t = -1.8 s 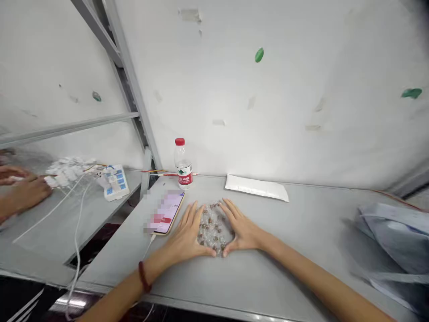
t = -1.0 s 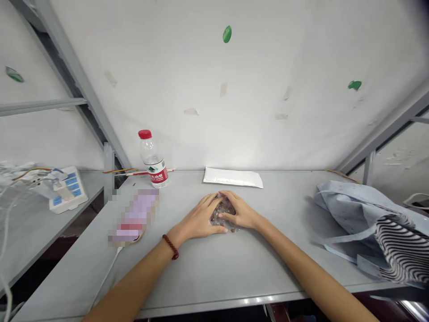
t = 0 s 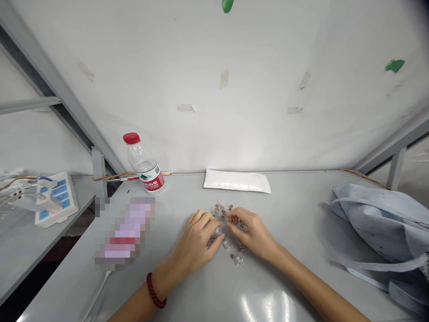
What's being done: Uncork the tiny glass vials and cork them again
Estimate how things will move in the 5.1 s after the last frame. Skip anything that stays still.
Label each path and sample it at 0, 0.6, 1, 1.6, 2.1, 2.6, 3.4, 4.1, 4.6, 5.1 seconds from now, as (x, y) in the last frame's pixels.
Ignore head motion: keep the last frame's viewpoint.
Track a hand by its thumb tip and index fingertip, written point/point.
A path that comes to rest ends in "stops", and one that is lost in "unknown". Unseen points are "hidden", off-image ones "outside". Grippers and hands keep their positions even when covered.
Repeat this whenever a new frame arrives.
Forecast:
left hand: (220, 234)/(223, 229) (218, 231)/(215, 244) (214, 229)/(210, 242) (217, 248)/(218, 251) (218, 248)/(217, 246) (219, 241)/(218, 249) (222, 248)/(222, 250) (218, 251)/(220, 252) (222, 247)/(221, 250) (221, 250)/(217, 252)
right hand: (229, 224)/(225, 222) (224, 228)/(220, 232) (223, 226)/(221, 235) (230, 233)/(229, 232) (228, 242)/(230, 245) (228, 242)/(229, 245) (234, 246)/(230, 239) (234, 255)/(238, 257) (230, 252)/(233, 253) (234, 250)/(234, 248)

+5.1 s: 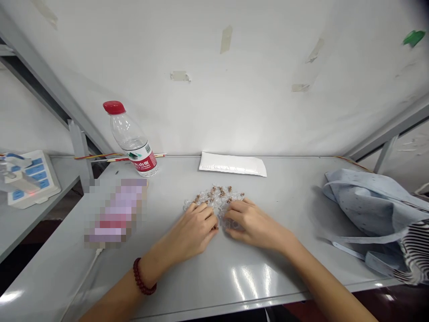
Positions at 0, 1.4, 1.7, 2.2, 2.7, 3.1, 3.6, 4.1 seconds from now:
tiny glass vial: hidden (217, 254) (221, 240) (228, 218) (222, 222) hidden hidden hidden
left hand: (216, 228)/(213, 230) (210, 224)/(217, 228) (205, 217)/(210, 221) (221, 226)/(218, 227) (216, 224)/(209, 236) (213, 220)/(210, 226) (203, 222)/(207, 221) (204, 220)/(210, 225)
right hand: (229, 228)/(229, 226) (231, 225)/(229, 230) (219, 256)/(218, 251) (225, 220)/(227, 214) (221, 226)/(219, 223) (230, 214)/(227, 213) (222, 232)/(213, 223) (219, 228)/(215, 222)

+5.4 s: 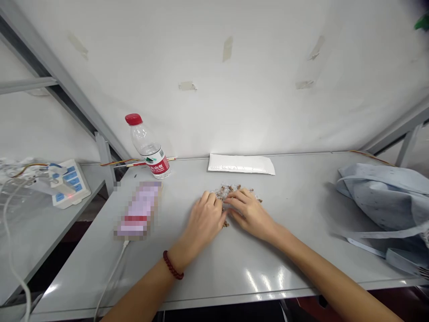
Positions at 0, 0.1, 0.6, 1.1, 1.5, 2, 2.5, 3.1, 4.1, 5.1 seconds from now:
left hand: (224, 210)/(221, 209) (222, 209)/(220, 210) (221, 207)/(222, 214) (217, 212)/(221, 216) (216, 206)/(217, 204) (222, 204)/(227, 205) (221, 208)/(224, 211) (220, 210)/(227, 209) (227, 203)/(228, 206) (213, 204)/(220, 200)
right hand: (232, 208)/(223, 205) (230, 208)/(221, 208) (228, 210)/(225, 211) (237, 212)/(231, 212) (236, 212)/(232, 215) (225, 218)/(224, 204) (233, 209)/(232, 209) (236, 211)/(231, 211) (231, 211)/(225, 212) (241, 208)/(234, 207)

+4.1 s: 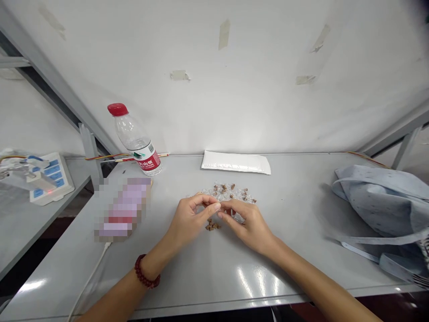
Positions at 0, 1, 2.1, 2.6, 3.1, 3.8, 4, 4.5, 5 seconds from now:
left hand: (218, 204)/(219, 208) (204, 204)/(211, 200) (211, 217)/(221, 218) (193, 194)/(197, 191) (199, 202)/(206, 203) (215, 203)/(213, 200) (215, 206)/(213, 204) (216, 211)/(223, 210) (209, 219)/(210, 222)
right hand: (221, 213)/(215, 214) (233, 209)/(226, 208) (226, 208)/(219, 209) (224, 213)/(219, 212) (226, 212)/(221, 215) (217, 209)/(209, 204) (217, 209)/(212, 212) (220, 210)/(216, 210) (226, 205)/(222, 206)

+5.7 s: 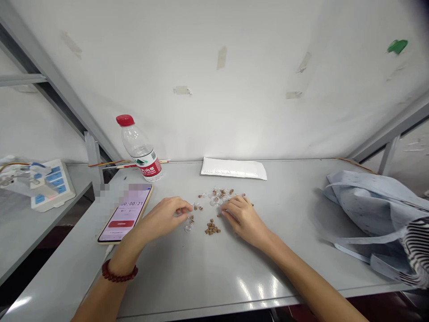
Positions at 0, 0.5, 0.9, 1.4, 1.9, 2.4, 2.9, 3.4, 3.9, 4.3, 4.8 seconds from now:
left hand: (187, 214)/(194, 214) (201, 215)/(210, 215) (216, 221)/(215, 221) (219, 219)/(218, 223) (203, 223)/(215, 220) (214, 223)/(222, 221) (186, 208)/(195, 205) (183, 209)/(196, 204) (190, 213)/(197, 213) (195, 219)/(199, 217) (204, 221)/(205, 217)
right hand: (225, 211)/(222, 215) (220, 215)/(216, 212) (216, 223)/(212, 227) (219, 221)/(218, 231) (230, 212)/(223, 213) (225, 219)/(222, 221) (221, 225)/(211, 219) (221, 217)/(211, 215) (207, 219)/(200, 214) (206, 219)/(203, 220) (213, 207)/(208, 214)

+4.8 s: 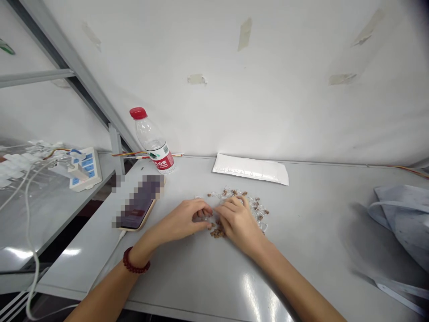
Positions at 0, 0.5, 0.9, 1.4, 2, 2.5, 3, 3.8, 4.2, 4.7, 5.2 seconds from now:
tiny glass vial: (212, 194) (212, 194) (212, 194) (212, 194) (212, 194) (212, 194) (212, 194) (212, 194) (212, 194) (212, 193) (225, 208)
left hand: (210, 223)/(212, 219) (208, 214)/(214, 210) (204, 213)/(206, 213) (207, 217)/(214, 219) (212, 213)/(209, 219) (201, 228)/(200, 220) (211, 213)/(210, 213) (216, 224)/(213, 226) (205, 199)/(209, 193) (212, 194)/(212, 194) (221, 207)/(225, 211)
right hand: (221, 210)/(215, 216) (228, 210)/(219, 211) (228, 208)/(220, 211) (223, 215)/(215, 218) (223, 215)/(217, 215) (235, 214)/(230, 215) (213, 230)/(213, 222) (236, 208)/(233, 210) (231, 213)/(228, 211) (240, 211)/(235, 206) (231, 211)/(221, 207)

